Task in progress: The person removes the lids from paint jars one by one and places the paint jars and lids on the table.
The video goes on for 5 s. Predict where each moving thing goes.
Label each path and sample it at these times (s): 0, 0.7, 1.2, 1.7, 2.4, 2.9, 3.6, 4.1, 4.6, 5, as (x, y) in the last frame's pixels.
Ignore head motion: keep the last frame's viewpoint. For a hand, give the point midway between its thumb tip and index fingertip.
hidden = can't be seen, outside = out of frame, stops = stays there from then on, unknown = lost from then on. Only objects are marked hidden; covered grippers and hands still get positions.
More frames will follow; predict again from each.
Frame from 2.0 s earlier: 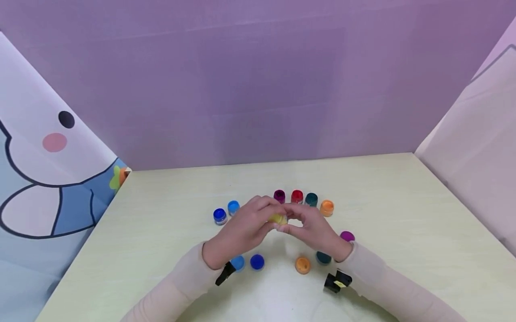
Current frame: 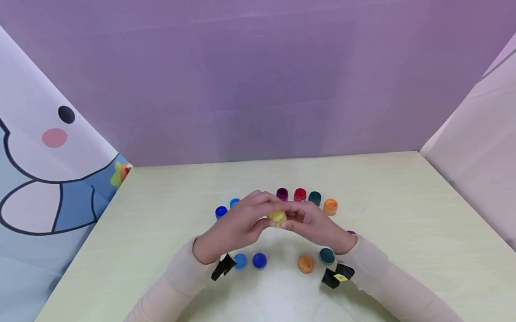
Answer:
yellow paint jar: (278, 221) (276, 223) (276, 232) (277, 225) (276, 231) stops
yellow jar lid: (276, 216) (273, 217) (270, 229) (270, 221) (270, 228) (270, 230) (269, 224) stops
left hand: (281, 216) (272, 220) (270, 231) (272, 224) (272, 235) (270, 233) (271, 229) (270, 232) (271, 233) (271, 228)
right hand: (274, 218) (271, 220) (270, 229) (271, 225) (270, 229) stops

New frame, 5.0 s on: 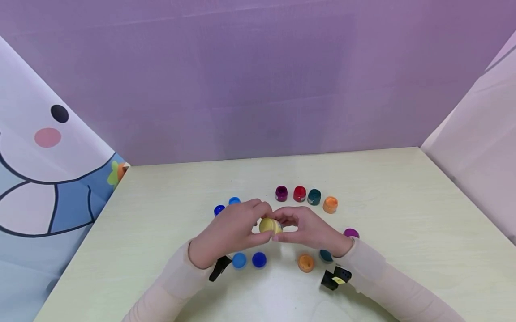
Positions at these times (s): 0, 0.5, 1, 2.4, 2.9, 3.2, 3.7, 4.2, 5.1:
left hand: (271, 228) (270, 233) (267, 233) (270, 234) (268, 230) (272, 230) (268, 235) (270, 233) (270, 239)

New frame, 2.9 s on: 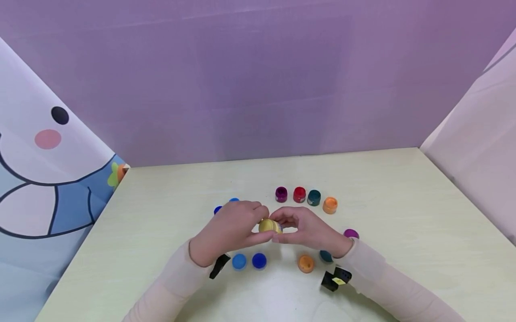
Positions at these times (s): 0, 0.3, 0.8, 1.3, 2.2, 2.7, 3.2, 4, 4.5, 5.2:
yellow jar lid: (266, 226) (268, 226) (267, 230) (266, 229) (266, 233) (265, 231) (266, 232) (264, 230) (253, 221) (224, 252)
left hand: (268, 231) (272, 231) (268, 235) (270, 233) (269, 239) (270, 233) (266, 235) (262, 234) (251, 224) (222, 256)

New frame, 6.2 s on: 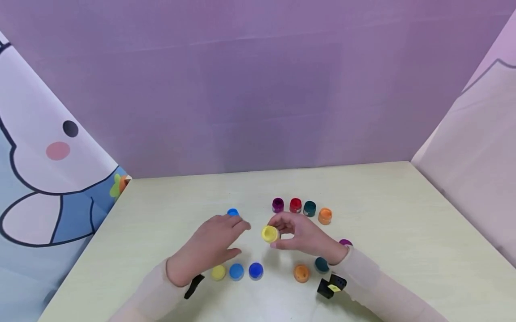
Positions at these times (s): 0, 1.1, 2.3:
yellow paint jar: (271, 234) (274, 245) (254, 213)
left hand: (243, 244) (271, 244) (250, 214)
right hand: (267, 237) (275, 243) (331, 228)

